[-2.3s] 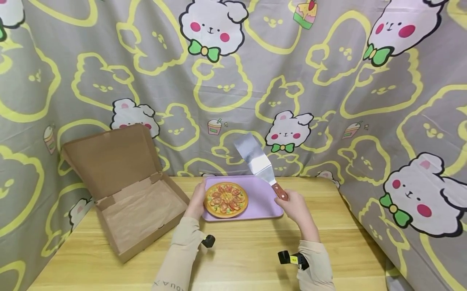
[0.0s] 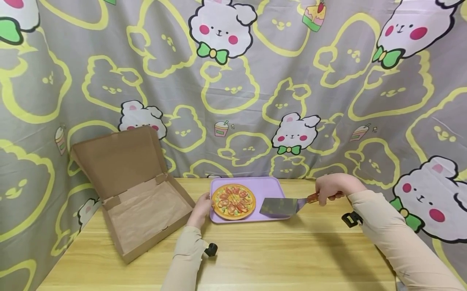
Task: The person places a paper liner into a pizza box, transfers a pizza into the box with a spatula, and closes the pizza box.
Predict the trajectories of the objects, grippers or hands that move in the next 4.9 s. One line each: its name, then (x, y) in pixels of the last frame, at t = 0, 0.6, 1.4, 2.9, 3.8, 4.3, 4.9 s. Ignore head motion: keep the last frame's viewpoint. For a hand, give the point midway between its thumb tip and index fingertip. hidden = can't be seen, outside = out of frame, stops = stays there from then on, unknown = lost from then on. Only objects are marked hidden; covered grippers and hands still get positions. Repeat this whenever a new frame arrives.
metal spatula with wooden handle: (293, 206) (286, 209) (283, 206) (269, 214) (251, 205) stops
right hand: (326, 205) (316, 209) (311, 203) (300, 221) (268, 217) (265, 218) (264, 219)

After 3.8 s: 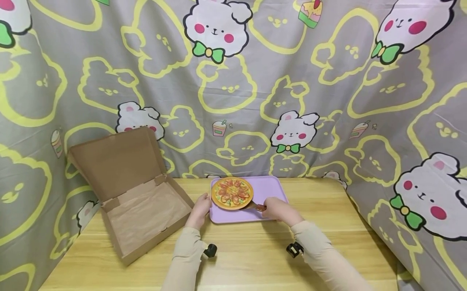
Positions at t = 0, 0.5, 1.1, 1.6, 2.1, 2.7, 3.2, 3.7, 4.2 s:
round toy pizza: (232, 193) (232, 193) (233, 193) (235, 193) (242, 191) (246, 185) (250, 182) (247, 181) (246, 182)
metal spatula with wooden handle: (250, 205) (250, 205) (251, 207) (254, 207) (260, 205) (266, 201) stops
left hand: (208, 201) (207, 200) (208, 200) (208, 200) (209, 200) (212, 197) (208, 187) (190, 176) (164, 184)
right hand: (267, 217) (264, 218) (263, 219) (266, 220) (272, 219) (278, 215) stops

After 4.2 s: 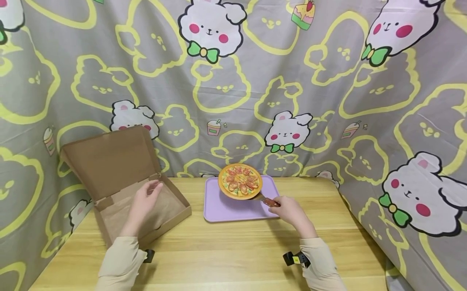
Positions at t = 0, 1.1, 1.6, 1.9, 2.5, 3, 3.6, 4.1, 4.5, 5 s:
round toy pizza: (240, 181) (236, 183) (236, 182) (234, 179) (221, 180) (208, 181) (186, 185) (168, 191) (156, 198) (144, 205)
metal spatula with wooden handle: (260, 197) (257, 199) (257, 197) (255, 195) (244, 195) (231, 195) (211, 197) (194, 201) (184, 206) (172, 212)
left hand: (158, 183) (87, 203) (90, 210) unknown
right hand: (272, 211) (269, 212) (270, 210) (268, 209) (256, 208) (242, 208) (223, 209) (207, 213) (195, 217) (185, 221)

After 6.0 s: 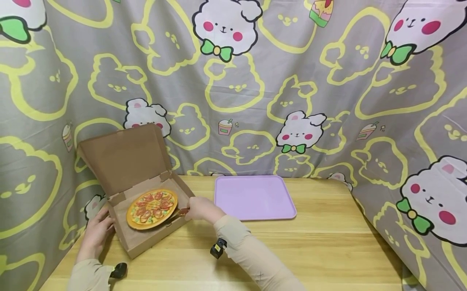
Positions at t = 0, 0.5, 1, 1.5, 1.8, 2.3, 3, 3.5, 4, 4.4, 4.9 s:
metal spatula with wooden handle: (176, 213) (175, 211) (177, 206) (175, 198) (175, 197) (175, 202) (186, 206) (190, 206) (190, 207) (192, 208) (198, 206)
right hand: (188, 220) (187, 214) (186, 206) (180, 196) (179, 193) (189, 191) (205, 196) (210, 198) (209, 199) (211, 199) (219, 198)

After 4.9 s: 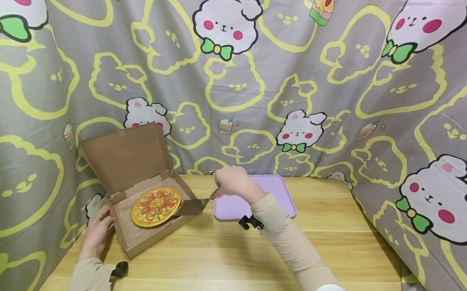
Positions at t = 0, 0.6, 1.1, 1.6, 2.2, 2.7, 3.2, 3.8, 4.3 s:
metal spatula with wooden handle: (198, 205) (209, 194) (219, 190) (232, 188) (250, 184) (262, 183) (273, 184) (280, 188) (282, 191)
left hand: (109, 213) (109, 213) (109, 213) (107, 211) (102, 198) (109, 184) (140, 172) (177, 169) (205, 176)
right hand: (219, 197) (233, 193) (241, 195) (254, 198) (272, 196) (284, 196) (295, 199) (302, 204) (304, 207)

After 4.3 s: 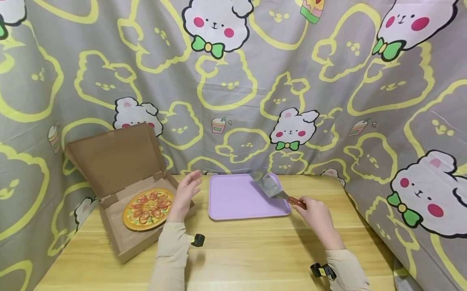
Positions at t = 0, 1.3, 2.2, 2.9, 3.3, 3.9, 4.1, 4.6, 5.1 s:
metal spatula with wooden handle: (276, 190) (278, 199) (280, 201) stops
left hand: (198, 177) (212, 193) (216, 194) (211, 186) (202, 184) (172, 187) (158, 187) (125, 184) (99, 180)
right hand: (298, 205) (297, 211) (298, 217) (297, 211) (294, 202) (258, 194) (243, 194) (216, 192) (197, 193)

